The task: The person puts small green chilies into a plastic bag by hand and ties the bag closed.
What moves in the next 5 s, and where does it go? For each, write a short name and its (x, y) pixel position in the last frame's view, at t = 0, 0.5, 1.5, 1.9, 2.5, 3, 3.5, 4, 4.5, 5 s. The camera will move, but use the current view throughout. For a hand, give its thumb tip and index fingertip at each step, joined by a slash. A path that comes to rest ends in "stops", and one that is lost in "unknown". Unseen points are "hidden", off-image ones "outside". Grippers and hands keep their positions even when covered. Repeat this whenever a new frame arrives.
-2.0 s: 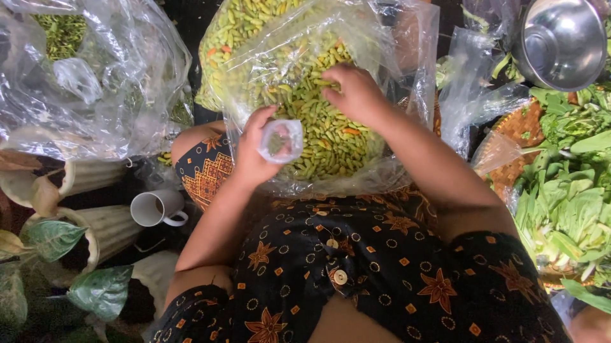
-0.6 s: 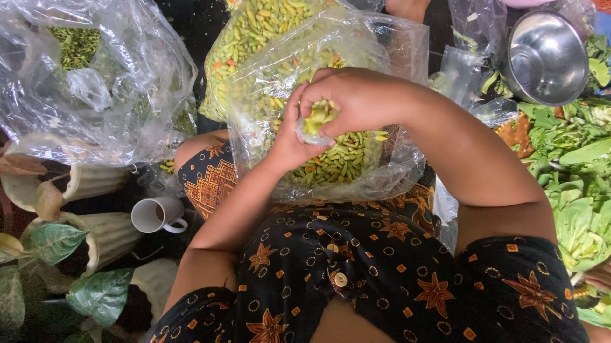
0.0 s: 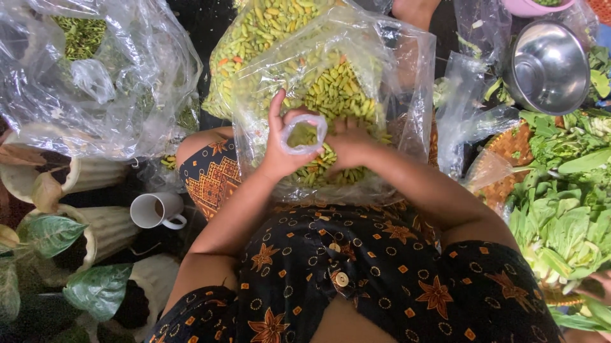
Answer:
small clear plastic bag: (303, 135) (302, 129) (301, 130) (285, 124) (312, 122) (309, 117) (323, 125) (304, 109) (312, 147) (328, 140)
handful of green chilies: (329, 155) (332, 146) (316, 126) (287, 120) hidden hidden hidden hidden hidden hidden
handful of green chilies: hidden hidden hidden (325, 160) (337, 98) (311, 115) hidden hidden hidden hidden
left hand: (326, 152)/(282, 88) (322, 146)/(284, 88) (323, 144)/(278, 86) (306, 138)/(259, 89) (325, 137)/(292, 82) (326, 134)/(285, 77) (314, 126)/(316, 117) (309, 126)/(305, 126) (330, 155)/(328, 151) (329, 146)/(331, 149)
right hand: (323, 177)/(327, 135) (333, 160)/(323, 148) (341, 115)/(334, 103) (330, 181)/(319, 154) (341, 118)/(328, 102) (333, 99)/(323, 90) (333, 115)/(330, 92) (325, 135)/(314, 96) (317, 149)/(308, 143) (347, 140)/(336, 128)

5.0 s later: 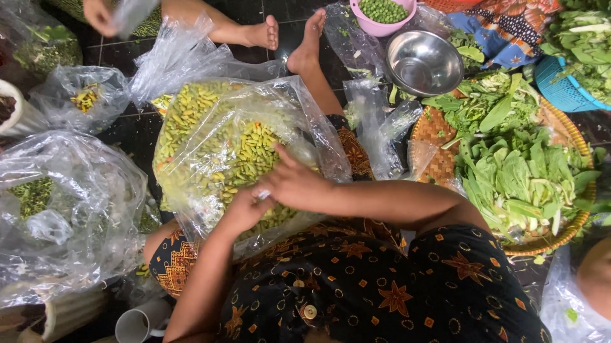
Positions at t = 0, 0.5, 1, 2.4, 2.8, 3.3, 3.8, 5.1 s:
small clear plastic bag: (264, 194) (246, 175) (268, 199) (264, 204) (280, 210) (188, 122) (147, 81) hidden
large open clear bag of green chilies: (253, 157) (253, 157) (253, 157) (253, 157) (253, 157) (253, 157) (253, 157) (273, 163)
left hand: (273, 198)/(276, 200) (229, 152)/(233, 144) (258, 182)/(258, 179) (264, 187)/(268, 188) (279, 193)/(286, 187) (166, 105)/(177, 118) (143, 139)/(130, 138) (284, 239)/(231, 216)
right hand: (277, 189)/(263, 183) (272, 185)/(268, 196) (263, 178)/(263, 173) (270, 193)/(263, 193) (273, 185)/(276, 180) (283, 164)/(279, 158) (315, 150)/(318, 130) (327, 152)/(303, 109)

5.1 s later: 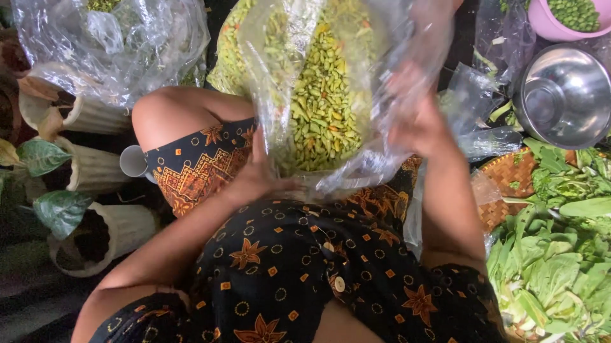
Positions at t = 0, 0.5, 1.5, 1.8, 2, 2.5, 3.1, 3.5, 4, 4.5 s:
large open clear bag of green chilies: (329, 100) (334, 76) (314, 83) (324, 93) (316, 106) (298, 111) (242, 96) (248, 105) (285, 100) (261, 89)
left hand: (292, 178)/(260, 125) (274, 58)/(283, 50) (260, 174)/(254, 109) (262, 182)/(245, 123) (234, 131)/(226, 98) (194, 177)/(174, 120) (126, 161)/(79, 97) (55, 172)/(1, 94) (220, 73)/outside (131, 116)/(95, 24)
right hand: (391, 124)/(400, 61) (373, 89)/(382, 66) (380, 140)/(359, 138) (359, 161)/(359, 151) (361, 168)/(358, 159) (418, 183)/(400, 172) (358, 121)/(368, 123) (332, 225)/(320, 186) (309, 167)/(312, 120) (331, 174)/(337, 125)

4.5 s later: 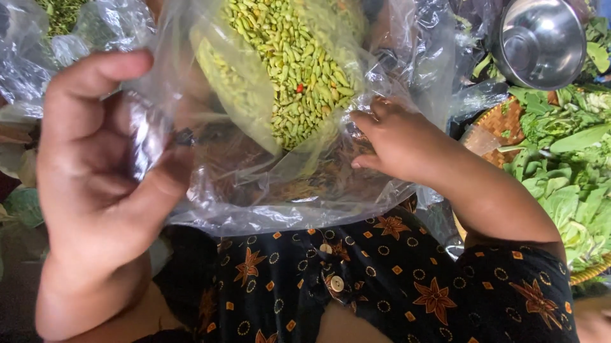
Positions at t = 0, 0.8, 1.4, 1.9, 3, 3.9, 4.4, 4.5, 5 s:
large open clear bag of green chilies: (291, 95) (286, 90) (298, 83) (308, 70) (305, 85) stops
left hand: (190, 157)/(133, 65) (251, 119)/(232, 122) (262, 78)/(186, 48) (214, 63)/(211, 66) (250, 78)/(199, 53) (262, 103)/(263, 78) (169, 38)/(179, 27) (183, 45)/(188, 35) (184, 53)/(190, 49)
right hand: (357, 163)/(353, 113) (345, 88)/(367, 35) (335, 57)/(339, 1) outside (353, 146)/(350, 147) (335, 93)/(333, 72) unknown

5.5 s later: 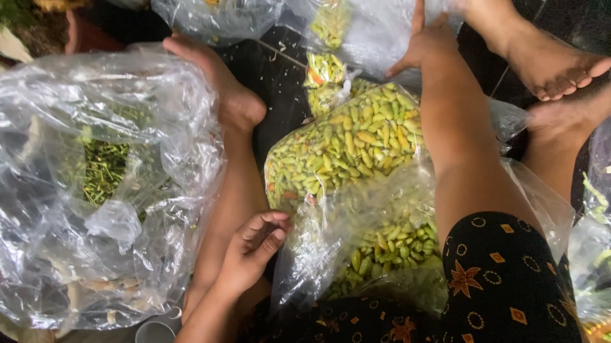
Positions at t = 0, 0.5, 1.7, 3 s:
bundle of empty clear plastic bags: (377, 33) (368, 24) outside outside
left hand: (281, 233)/(286, 218) (280, 230)/(285, 214) (270, 234)/(272, 233) outside
right hand: (386, 75)/outside (389, 59)/(411, 28) outside outside

